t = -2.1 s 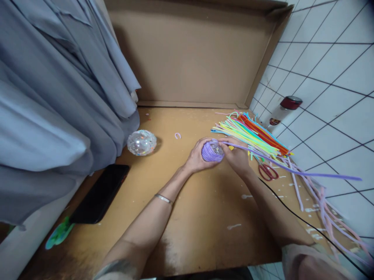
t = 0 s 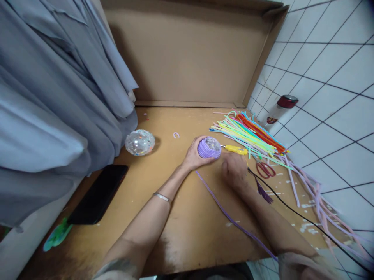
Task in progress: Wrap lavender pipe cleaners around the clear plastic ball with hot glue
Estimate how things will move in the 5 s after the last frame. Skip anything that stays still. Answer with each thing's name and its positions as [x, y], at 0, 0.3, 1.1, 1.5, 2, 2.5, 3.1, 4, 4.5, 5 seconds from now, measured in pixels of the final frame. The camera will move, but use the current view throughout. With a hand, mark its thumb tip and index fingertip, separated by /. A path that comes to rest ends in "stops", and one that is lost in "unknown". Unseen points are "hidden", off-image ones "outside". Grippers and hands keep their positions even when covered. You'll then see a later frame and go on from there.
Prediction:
yellow hot glue gun: [238, 151] [237, 151] [243, 153] [243, 153] [243, 153] [243, 153] [240, 148] [237, 143] [241, 124] [229, 133]
right hand: [225, 160]/[220, 156] [234, 153]/[242, 153] [213, 144]/[210, 145] [212, 143]/[211, 145] [212, 142]/[210, 145] [212, 142]/[210, 144] [220, 137]/[217, 139] [236, 148]/[242, 149] [236, 133]/[241, 133] [229, 140]/[233, 136]

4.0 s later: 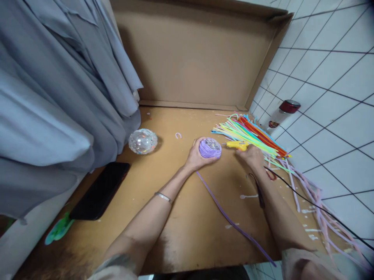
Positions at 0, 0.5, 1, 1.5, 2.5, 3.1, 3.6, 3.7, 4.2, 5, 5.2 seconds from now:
yellow hot glue gun: [238, 145] [243, 127] [232, 136] stops
right hand: [237, 150]/[243, 152] [238, 136]/[243, 136] [231, 142]/[235, 139] [229, 143]/[233, 141] [229, 144]/[235, 143] [231, 144]/[235, 144] stops

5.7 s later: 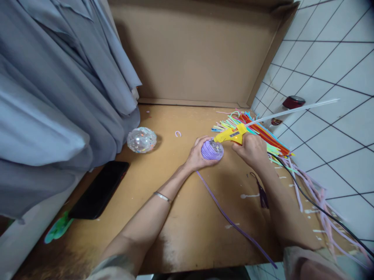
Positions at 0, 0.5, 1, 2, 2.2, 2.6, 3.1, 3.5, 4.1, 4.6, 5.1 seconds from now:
long lavender pipe cleaner: [232, 223] [232, 223] [232, 223] [232, 223] [232, 223] [232, 223] [232, 223] [232, 223] [232, 223] [239, 223] [239, 225]
yellow hot glue gun: [234, 135] [234, 135] [234, 134] [235, 134] [234, 135] [234, 135] [237, 138] [239, 139] [237, 147] [244, 155] [244, 155]

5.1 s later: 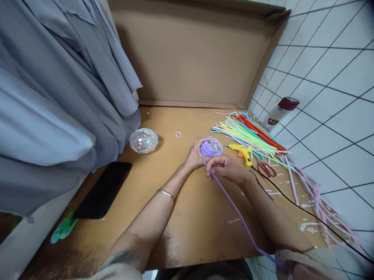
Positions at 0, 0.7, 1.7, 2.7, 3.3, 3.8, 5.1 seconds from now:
long lavender pipe cleaner: [241, 218] [262, 205] [242, 206] [227, 209] [239, 208] [230, 205] [248, 206]
right hand: [208, 172]/[208, 171] [219, 147]/[219, 147] [217, 149]/[212, 148] stops

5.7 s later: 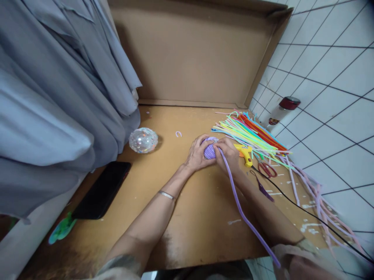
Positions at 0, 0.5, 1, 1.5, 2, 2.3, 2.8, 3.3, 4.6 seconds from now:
long lavender pipe cleaner: [239, 206] [230, 200] [230, 190] [263, 174] [253, 182] [255, 182] [238, 185] [235, 187] [219, 189]
yellow hot glue gun: [245, 152] [245, 152] [245, 152] [245, 152] [245, 152] [245, 152] [245, 152] [239, 147] [234, 129]
left hand: [216, 158]/[214, 143] [216, 157]/[214, 143] [215, 157]/[212, 143] [215, 158]/[212, 142] [214, 157]/[211, 141] [214, 157]/[211, 141] [214, 157]/[209, 140] stops
right hand: [215, 146]/[211, 148] [213, 146]/[209, 148] [209, 148]/[209, 145] [214, 147]/[214, 148] [213, 147]/[212, 150] [214, 147]/[214, 150] [213, 149]/[212, 149] [235, 149]/[245, 149] [234, 137]/[240, 133]

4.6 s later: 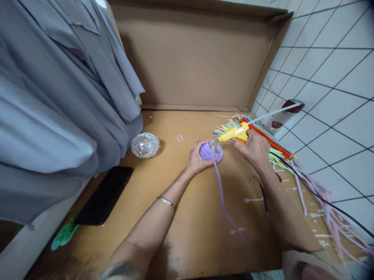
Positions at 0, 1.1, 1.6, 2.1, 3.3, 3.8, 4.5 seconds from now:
long lavender pipe cleaner: [221, 194] [237, 193] [231, 197] [227, 198] [244, 187] [253, 166] [268, 136]
yellow hot glue gun: [236, 133] [232, 137] [235, 133] [239, 136] [223, 145] [230, 141] [233, 138]
right hand: [236, 141]/[243, 137] [231, 144]/[237, 141] [232, 144]/[233, 143] [237, 144]/[243, 141] [218, 157]/[219, 153] [227, 150]/[235, 146] [235, 145]/[243, 141]

